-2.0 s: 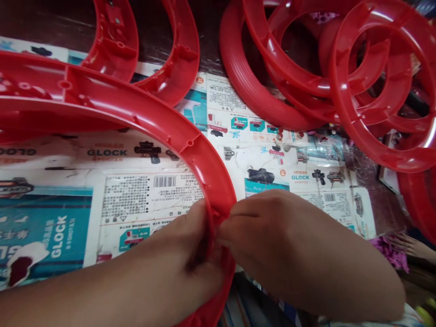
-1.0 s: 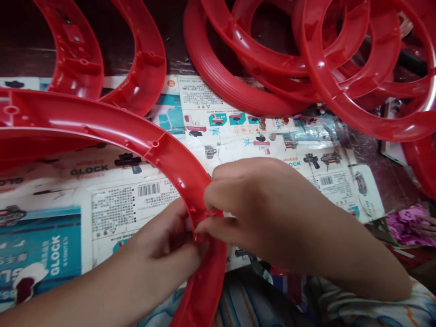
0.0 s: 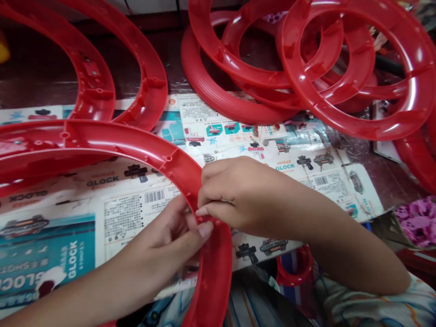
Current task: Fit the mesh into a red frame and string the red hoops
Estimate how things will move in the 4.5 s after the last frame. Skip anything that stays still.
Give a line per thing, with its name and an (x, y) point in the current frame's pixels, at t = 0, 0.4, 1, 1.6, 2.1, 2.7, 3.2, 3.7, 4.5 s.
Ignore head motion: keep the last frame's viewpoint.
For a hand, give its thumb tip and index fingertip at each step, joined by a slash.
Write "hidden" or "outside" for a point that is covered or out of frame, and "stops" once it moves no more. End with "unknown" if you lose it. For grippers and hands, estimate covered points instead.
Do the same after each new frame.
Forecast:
large red plastic hoop frame: (153, 153) (140, 153) (142, 152) (145, 151) (147, 153) (150, 155) (142, 151) (146, 154) (145, 157)
right hand: (204, 200)/(205, 212) (203, 187)/(207, 207) (203, 192)/(208, 214) (197, 197)/(207, 205) (200, 182)/(202, 194) (198, 202)/(217, 213) (202, 197)/(210, 208) (198, 198)/(208, 203) (206, 203)/(209, 218)

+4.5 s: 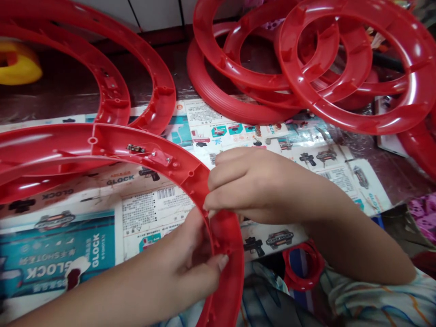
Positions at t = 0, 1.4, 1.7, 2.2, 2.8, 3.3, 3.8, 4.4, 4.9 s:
large red plastic hoop frame: (160, 156) (150, 151) (155, 151) (149, 152) (150, 149) (145, 146) (146, 152) (164, 159) (149, 156)
left hand: (229, 252)/(233, 216) (232, 218)/(229, 208) (230, 225)/(229, 213) (229, 215)/(231, 211) (224, 203)/(221, 210) (227, 205)/(222, 216) (220, 206)/(216, 200) (244, 241)/(242, 217) unknown
right hand: (215, 195)/(217, 211) (207, 196)/(213, 214) (211, 195)/(215, 218) (202, 197)/(214, 207) (197, 197)/(214, 200) (201, 200)/(216, 208) (199, 188)/(201, 188) (204, 197)/(211, 201) (201, 182)/(208, 180)

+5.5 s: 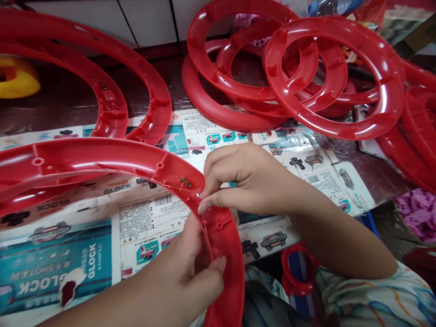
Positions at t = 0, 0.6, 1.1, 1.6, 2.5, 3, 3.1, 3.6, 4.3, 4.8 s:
large red plastic hoop frame: (160, 167) (157, 164) (147, 166) (146, 165) (137, 158) (137, 157) (136, 155) (120, 149) (113, 140) (77, 128)
thin pale string: hidden (201, 215) hidden hidden (199, 202) hidden hidden hidden hidden hidden
left hand: (225, 248)/(227, 214) (222, 216)/(224, 218) (217, 217)/(216, 211) (226, 218)/(227, 206) (209, 202)/(200, 200) (217, 210)/(204, 203) (221, 214)/(208, 210) unknown
right hand: (196, 200)/(207, 203) (198, 191)/(208, 196) (199, 206)/(198, 210) (204, 205)/(212, 212) (217, 199)/(214, 206) (201, 216)/(216, 227) (199, 208)/(208, 219) (208, 205)/(215, 218) (199, 201)/(184, 193) (200, 201)/(177, 182)

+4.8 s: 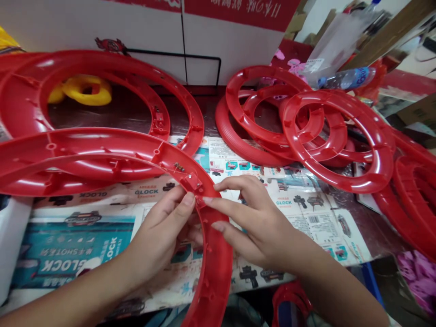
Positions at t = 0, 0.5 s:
left hand: (202, 194)/(203, 188) (212, 198)/(211, 193)
right hand: (222, 221)/(207, 203) (207, 239)/(207, 213)

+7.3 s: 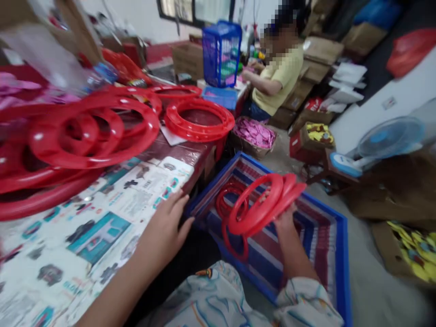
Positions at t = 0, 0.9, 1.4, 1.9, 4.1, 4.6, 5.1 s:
bunch of small red plastic rings: (262, 205) (136, 60) (120, 96) (92, 87) (37, 80) stops
thin pale string: hidden hidden hidden hidden (16, 324) outside outside
left hand: (190, 214)/(187, 195) (53, 308)/(79, 266) (64, 277)/(81, 243) (0, 229)/(39, 214) (2, 228)/(23, 250) outside outside
right hand: (282, 189)/(266, 187) outside outside unknown

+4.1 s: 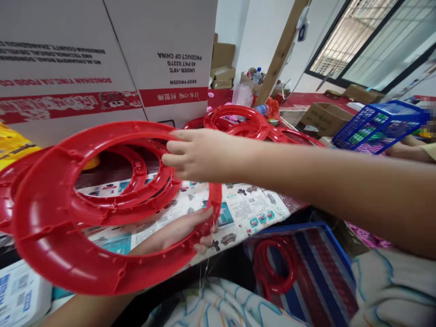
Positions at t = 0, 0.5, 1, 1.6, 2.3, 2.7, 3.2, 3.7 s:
large red plastic hoop frame: (116, 209) (65, 202) (93, 208) (97, 193) (108, 196) (103, 203) (93, 204) (107, 209)
thin pale string: (206, 268) (193, 180) (183, 183) (173, 186) (182, 190) hidden hidden hidden
left hand: (217, 208)/(215, 225) (174, 173)/(182, 189) (172, 178)/(185, 193) (164, 178)/(178, 192) (163, 178)/(171, 190) (177, 184)/(178, 193) (170, 180)/(173, 188) (176, 191)/(186, 201)
right hand: (183, 171)/(182, 162) (206, 164)/(208, 171) (242, 147)/(246, 136) (185, 187)/(182, 184) (315, 159)/(319, 162) (200, 225)/(202, 234) outside/(177, 321) (199, 209)/(191, 205)

